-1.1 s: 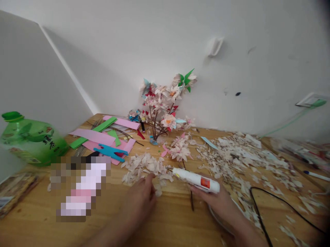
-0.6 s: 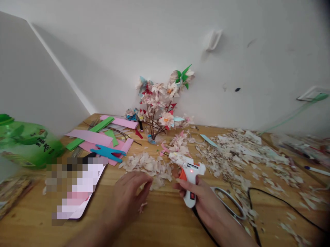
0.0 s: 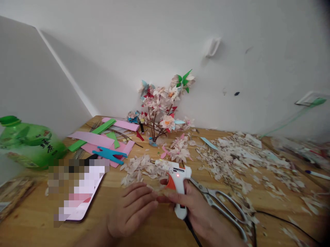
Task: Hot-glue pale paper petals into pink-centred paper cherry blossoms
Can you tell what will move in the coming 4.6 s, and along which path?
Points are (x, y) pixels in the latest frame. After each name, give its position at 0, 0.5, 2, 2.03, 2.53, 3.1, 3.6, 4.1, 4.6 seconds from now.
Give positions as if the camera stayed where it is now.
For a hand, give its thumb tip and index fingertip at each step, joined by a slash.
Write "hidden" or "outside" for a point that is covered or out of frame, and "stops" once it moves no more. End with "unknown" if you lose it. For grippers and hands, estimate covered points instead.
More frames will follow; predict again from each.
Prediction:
white hot glue gun: (178, 180) (194, 173) (194, 198) (194, 198) (192, 197) (192, 197) (187, 201) (210, 202) (209, 185)
large silver scissors: (214, 197) (214, 197) (214, 197) (214, 197) (214, 197) (214, 197) (214, 197) (209, 191) (224, 180)
pale paper petal: (157, 194) (157, 228) (152, 188) (152, 188) (152, 188) (152, 189) (148, 188) (147, 186) (145, 185)
left hand: (150, 209)/(159, 205) (154, 230)/(159, 226) (145, 192)/(150, 191) (145, 192)/(151, 191) (147, 194)/(152, 193) (146, 195)/(152, 194) (141, 191)/(145, 191) (140, 189)/(143, 188) (139, 187)/(142, 187)
right hand: (166, 192)/(166, 179) (184, 180)/(184, 178) (187, 210)/(186, 204) (187, 209)/(185, 202) (184, 208)/(182, 197) (184, 207)/(181, 196) (184, 214)/(178, 202) (203, 213)/(200, 211) (204, 192)/(195, 181)

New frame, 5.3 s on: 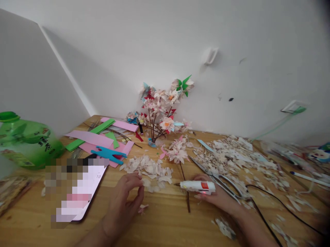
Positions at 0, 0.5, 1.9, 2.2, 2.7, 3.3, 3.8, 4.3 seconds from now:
small pink-centred paper blossom: (143, 209) (143, 209) (143, 209) (142, 205) (162, 180) (156, 188) (155, 190) (158, 186)
pale paper petal: (146, 183) (148, 186) (145, 179) (142, 174) (153, 188) (153, 190) (152, 189) (154, 187)
left hand: (139, 185)/(143, 184) (142, 188)/(146, 188) (145, 178)/(138, 168) (141, 172)/(133, 165) (150, 187)/(146, 180) (151, 188)/(147, 182) (153, 189)/(147, 182) (149, 185)/(147, 180)
right hand: (196, 195)/(193, 184) (176, 194)/(185, 169) (159, 185)/(159, 174) (151, 207)/(146, 203) (164, 187)/(174, 178) (163, 191)/(171, 184) (165, 193)/(169, 187) (165, 190)/(172, 185)

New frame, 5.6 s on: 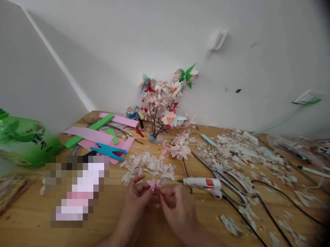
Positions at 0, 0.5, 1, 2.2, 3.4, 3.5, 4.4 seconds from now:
white hot glue gun: (205, 184) (205, 184) (205, 184) (205, 184) (207, 182) (215, 177) (193, 170)
small pink-centred paper blossom: (154, 185) (158, 190) (156, 212) (142, 177) (173, 197) stops
left hand: (156, 187)/(143, 176) (137, 175)/(130, 165) (116, 159)/(111, 157) (145, 177)/(139, 162) (152, 188)/(159, 173) (152, 186)/(159, 172) (161, 193)/(165, 182)
right hand: (163, 192)/(163, 196) (169, 195)/(170, 194) (169, 209)/(160, 200) (175, 190)/(175, 184) (202, 185)/(202, 179) (205, 181)/(204, 176) (178, 190)/(175, 178)

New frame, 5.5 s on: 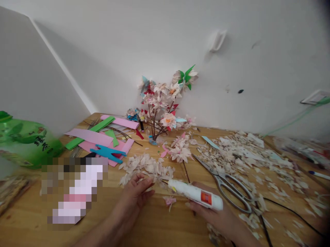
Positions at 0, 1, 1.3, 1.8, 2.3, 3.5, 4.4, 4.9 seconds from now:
white hot glue gun: (196, 195) (193, 196) (194, 196) (194, 195) hidden (212, 181) stops
small pink-centred paper blossom: (170, 202) (170, 202) (170, 202) (170, 202) (170, 202) (170, 202) (171, 188) (164, 188)
pale paper petal: (157, 180) (157, 181) (157, 180) (157, 181) (156, 181) (155, 181) (159, 186) (161, 188)
left hand: (154, 177)/(145, 179) (153, 180)/(146, 180) (153, 180)/(147, 181) (153, 180)/(147, 180) (152, 181)/(147, 181) (151, 180)/(145, 180) (154, 184)/(146, 183) (157, 187)/(148, 185)

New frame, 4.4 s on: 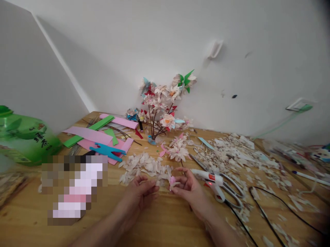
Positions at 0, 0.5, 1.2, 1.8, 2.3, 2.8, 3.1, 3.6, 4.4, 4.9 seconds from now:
small pink-centred paper blossom: (173, 182) (167, 182) (165, 182) (164, 184) (168, 179) (170, 179) (172, 179) (172, 180) (171, 182) (170, 182)
left hand: (155, 181)/(147, 180) (158, 184)/(149, 182) (158, 184)/(149, 183) (159, 183)/(150, 184) (152, 183)/(150, 176) (163, 202)/(148, 171) (165, 204)/(148, 171) (166, 207)/(146, 174) (167, 208)/(147, 174) (164, 203)/(148, 172)
right hand: (172, 187)/(178, 171) (166, 190)/(177, 174) (164, 188)/(177, 175) (167, 189)/(176, 177) (170, 185)/(179, 174) (173, 187)/(179, 175) (173, 186)/(180, 174) (175, 184)/(181, 175) (177, 188)/(178, 178) (174, 188)/(179, 176)

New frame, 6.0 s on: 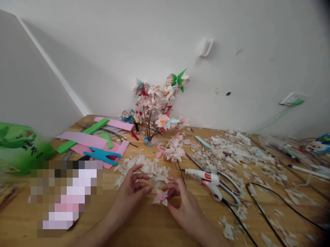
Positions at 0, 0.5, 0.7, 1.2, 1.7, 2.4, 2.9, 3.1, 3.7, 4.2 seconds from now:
white hot glue gun: (205, 178) (205, 178) (205, 178) (205, 178) (205, 178) (208, 177) (193, 174) (192, 176) (188, 178) (191, 180)
small pink-centred paper blossom: (161, 197) (159, 196) (152, 186) (157, 201) (156, 202) (158, 195) stops
pale paper petal: hidden hidden hidden hidden hidden hidden (142, 177) (146, 175) (151, 176) (149, 177)
left hand: (150, 184)/(142, 167) (155, 192)/(145, 170) (147, 184)/(138, 165) (154, 197)/(149, 172) (147, 197)/(151, 173) (139, 191)/(151, 185) (141, 181)/(145, 172) (146, 178)/(143, 166) (149, 180)/(146, 174) (149, 181)/(145, 167)
right hand: (169, 201)/(166, 180) (167, 202)/(164, 182) (174, 198)/(170, 185) (213, 194)/(221, 194) (202, 186)/(204, 182) (201, 186)/(196, 178) (187, 183)/(183, 175) (185, 185)/(181, 178) (182, 187)/(178, 180) (184, 189)/(179, 180)

